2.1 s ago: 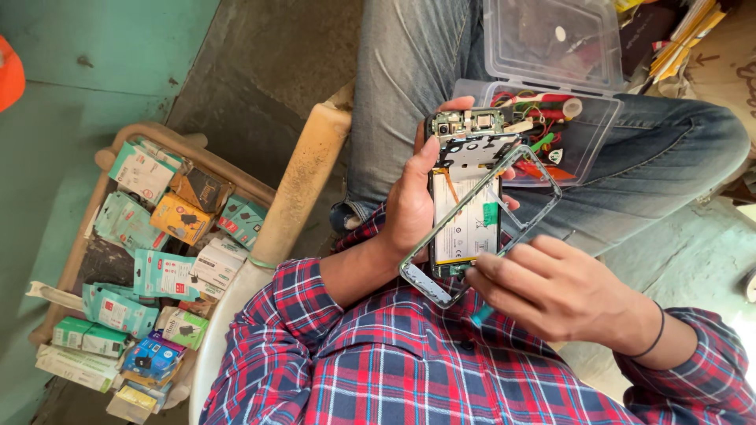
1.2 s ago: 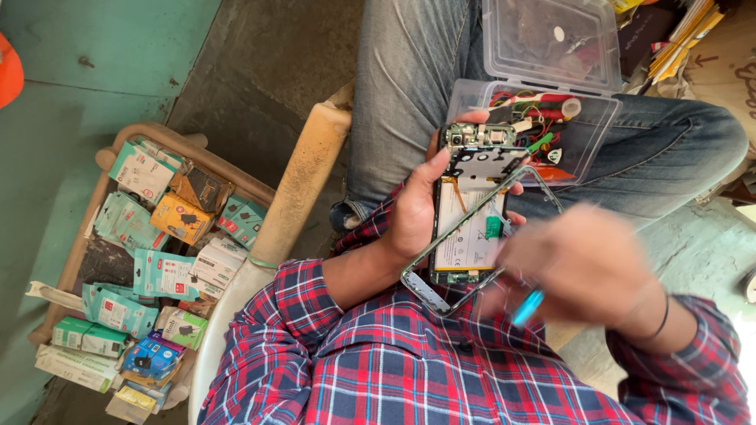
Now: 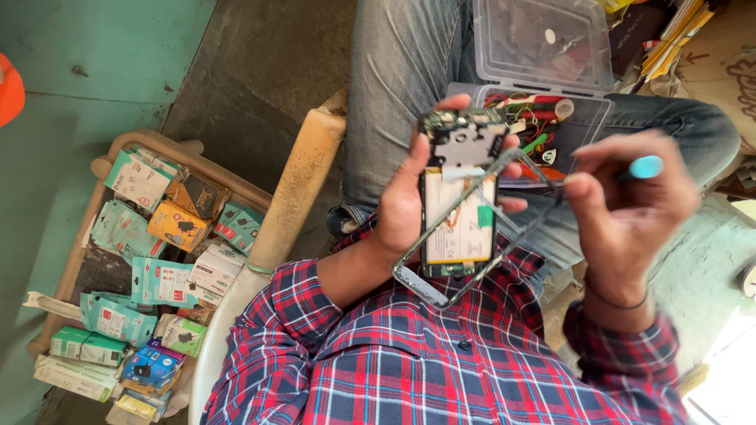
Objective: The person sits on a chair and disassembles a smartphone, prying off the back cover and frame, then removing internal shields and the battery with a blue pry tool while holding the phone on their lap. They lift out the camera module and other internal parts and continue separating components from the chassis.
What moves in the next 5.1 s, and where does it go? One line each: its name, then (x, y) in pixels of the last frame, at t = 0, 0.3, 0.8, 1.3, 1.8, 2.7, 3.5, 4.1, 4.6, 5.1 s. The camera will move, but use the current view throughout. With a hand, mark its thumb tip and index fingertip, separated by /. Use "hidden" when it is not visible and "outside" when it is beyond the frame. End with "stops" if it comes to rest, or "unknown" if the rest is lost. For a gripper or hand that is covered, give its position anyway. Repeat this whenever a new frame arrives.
opened smartphone with exposed battery: (461, 194) (450, 167) (449, 171) (448, 169) (427, 172) (429, 154) hidden hidden (412, 130) (401, 119)
hollow phone frame: (477, 229) (484, 205) (482, 204) (488, 199) (616, 257) (708, 239) (722, 223) (711, 218) (700, 202) (677, 185)
blue screwdriver: (639, 169) (577, 195) (581, 186) (573, 179) (591, 171) (635, 152) (637, 151) (621, 161) (615, 157) (598, 149)
silver and black motherboard cover plate: (465, 145) (452, 113) (447, 112) (450, 111) (423, 114) (427, 94) hidden hidden (410, 61) (397, 47)
left hand: (417, 134)/(464, 114) (394, 108)/(444, 74) (390, 106)/(440, 76) (387, 106)/(438, 75) (370, 105)/(426, 66) (371, 89)/(420, 47) unknown
right hand: (556, 172)/(578, 157) (518, 202)/(521, 204) (523, 198)/(515, 179) (532, 191)/(521, 185) (612, 197)/(577, 205) (666, 192)/(642, 209) (676, 183)/(657, 210) (658, 184)/(647, 217) (648, 178)/(640, 216) (622, 171)/(605, 193)

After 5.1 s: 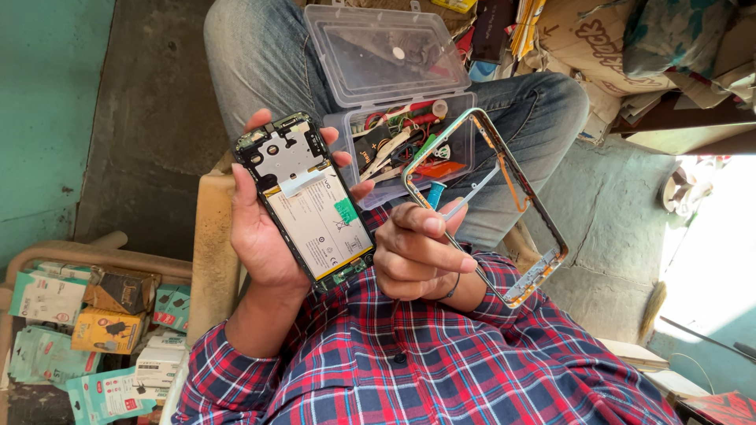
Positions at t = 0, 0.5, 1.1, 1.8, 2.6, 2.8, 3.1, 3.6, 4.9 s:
opened smartphone with exposed battery: (305, 202) (294, 200) (285, 205) (304, 208) (302, 206) (304, 203) (300, 197) (277, 187) (276, 202)
hollow phone frame: (486, 208) (448, 221) (406, 240) (416, 236) (408, 226) (398, 228) (383, 215) (349, 190) (366, 222)
blue screwdriver: (435, 196) (402, 218) (366, 239) (372, 237) (369, 232) (367, 230) (364, 224) (410, 299) (465, 197)
silver and black motherboard cover plate: (285, 153) (273, 149) (273, 175) (304, 183) (301, 181) (302, 178) (297, 167) (250, 140) (256, 165)
left hand: (229, 167)/(267, 120) (216, 172)/(255, 116) (264, 252)/(263, 119) (313, 267)/(297, 120) (308, 262)/(299, 129) (308, 256)/(302, 126) (302, 239)/(293, 117) (252, 195)/(247, 95) (257, 250)/(248, 116)
right hand: (461, 201)/(439, 230) (419, 223)/(383, 261) (376, 259)/(329, 299) (368, 261)/(347, 283) (364, 255)/(344, 269) (368, 242)/(344, 266) (367, 237)/(338, 268) (387, 350)/(381, 364) (419, 204)/(419, 186)

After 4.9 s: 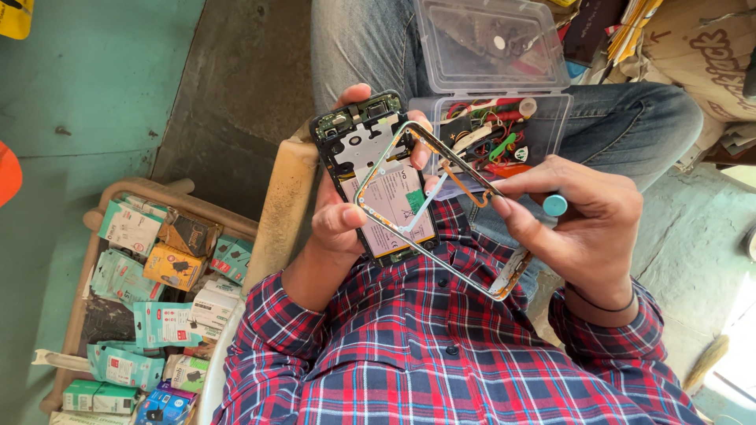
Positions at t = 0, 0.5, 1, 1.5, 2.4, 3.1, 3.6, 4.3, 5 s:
opened smartphone with exposed battery: (377, 179) (380, 185) (382, 186) (385, 186) (401, 185) (404, 178) (394, 175) (303, 163) (213, 160)
hollow phone frame: (451, 211) (450, 216) (446, 210) (444, 205) (529, 192) (567, 160) (541, 164) (488, 183) (413, 189)
blue screwdriver: (552, 204) (551, 207) (526, 232) (502, 239) (637, 228) (658, 191) (628, 195) (580, 216) (476, 199)
silver and black motherboard cover plate: (366, 143) (369, 151) (369, 147) (371, 143) (391, 138) (398, 126) (379, 127) (270, 114) (153, 117)
left hand: (357, 219)/(364, 98) (359, 226)/(368, 103) (364, 220)/(367, 101) (371, 214)/(369, 99) (300, 145)/(390, 100) (309, 148)/(380, 98) (294, 144)/(368, 94) (185, 151)/(251, 71) (77, 180)/(115, 73)
right hand: (502, 203)/(505, 186) (501, 208)/(507, 191) (500, 200)/(503, 192) (511, 207)/(498, 188) (557, 188)/(572, 183) (582, 169)/(599, 169) (569, 169)/(580, 166) (535, 178)/(564, 166) (455, 184)/(458, 169)

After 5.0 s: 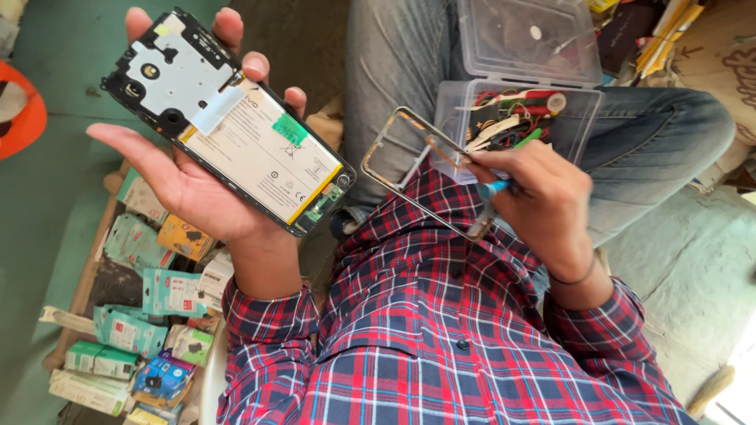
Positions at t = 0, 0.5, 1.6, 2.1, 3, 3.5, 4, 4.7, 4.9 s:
opened smartphone with exposed battery: (230, 124) (252, 128) (415, 163) (439, 183) (446, 196) (447, 200) (448, 200) (448, 199) (442, 196)
hollow phone frame: (431, 172) (403, 183) hidden (367, 164) stops
blue screwdriver: (496, 188) (420, 192) (555, 185) (535, 148) (535, 267) (529, 280) (523, 283) (551, 220) (550, 156)
silver and black motherboard cover plate: (174, 73) (203, 75) (411, 113) (445, 142) (459, 207) (457, 216) (456, 216) (454, 181) (448, 153)
left hand: (93, 131)/(138, 23) (112, 125)/(168, 21) (318, 97)/(413, 65) (375, 117)/(451, 99) (406, 171)/(464, 117) (405, 169)/(466, 118) (402, 166)/(462, 126) (402, 143)/(462, 113) (390, 132)/(457, 108)
right hand: (475, 171)/(480, 154) (435, 188)/(423, 164) (481, 174)/(514, 135) (477, 134)/(498, 109) (497, 216)/(505, 207) (492, 243)/(497, 224) (506, 250)/(493, 225) (498, 173)/(510, 159) (483, 135)/(506, 112)

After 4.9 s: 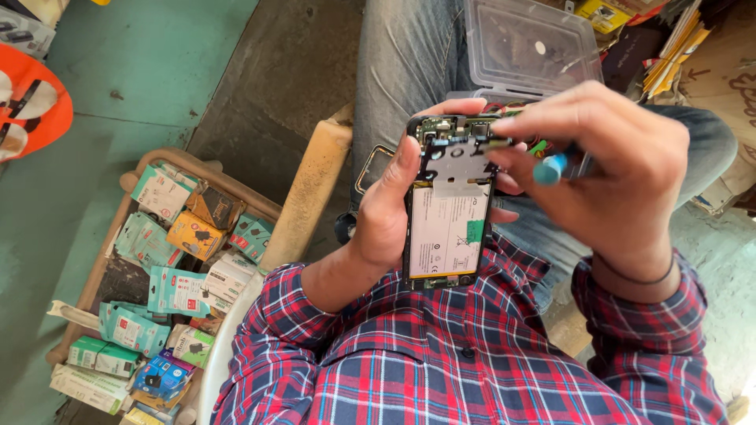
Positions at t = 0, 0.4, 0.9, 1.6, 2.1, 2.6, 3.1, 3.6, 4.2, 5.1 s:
blue screwdriver: (558, 168) (528, 179) (494, 163) (493, 156) (493, 156) (494, 154) (498, 167) (491, 186) (484, 201) (482, 200)
silver and black motherboard cover plate: (457, 162) (456, 145) (452, 137) (452, 136) (453, 135) (454, 134) (451, 141) stops
left hand: (401, 139)/(467, 120) (403, 128)/(466, 118) (406, 120)/(467, 115) (409, 122)/(467, 115) (412, 121)/(468, 114) (412, 122)/(470, 112) (420, 134)/(466, 120) (423, 134)/(469, 121) stops
right hand: (492, 145)/(515, 123) (480, 167)/(488, 139) (500, 152)/(480, 142) (490, 147)/(482, 137) (492, 146)/(487, 136) (494, 147)/(490, 130) (502, 164)/(480, 140) (513, 190)/(476, 133) (522, 183)/(474, 133) (520, 195)/(471, 131)

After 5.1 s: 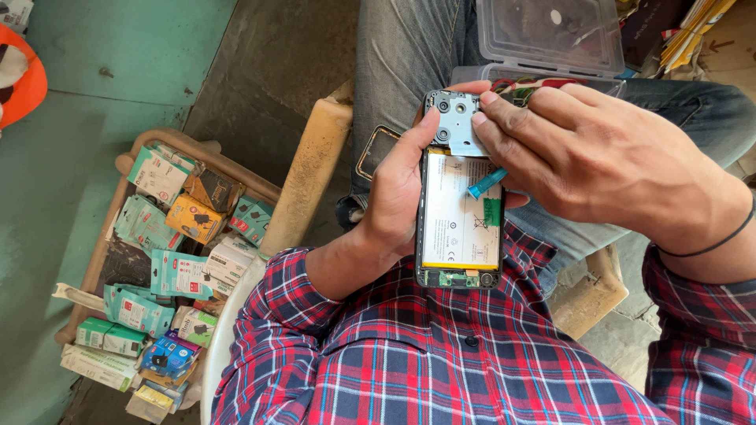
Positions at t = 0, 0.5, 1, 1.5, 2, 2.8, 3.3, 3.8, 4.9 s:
blue screwdriver: (488, 183) (487, 179) (488, 177) (494, 163) stops
right hand: (528, 178)/(477, 109) (526, 178)/(477, 108) (530, 162)/(475, 107) (526, 163)/(476, 108) (520, 169)/(484, 112) (532, 164)/(488, 113) (531, 161)/(485, 112) (529, 164)/(478, 109) (525, 166)/(479, 104)

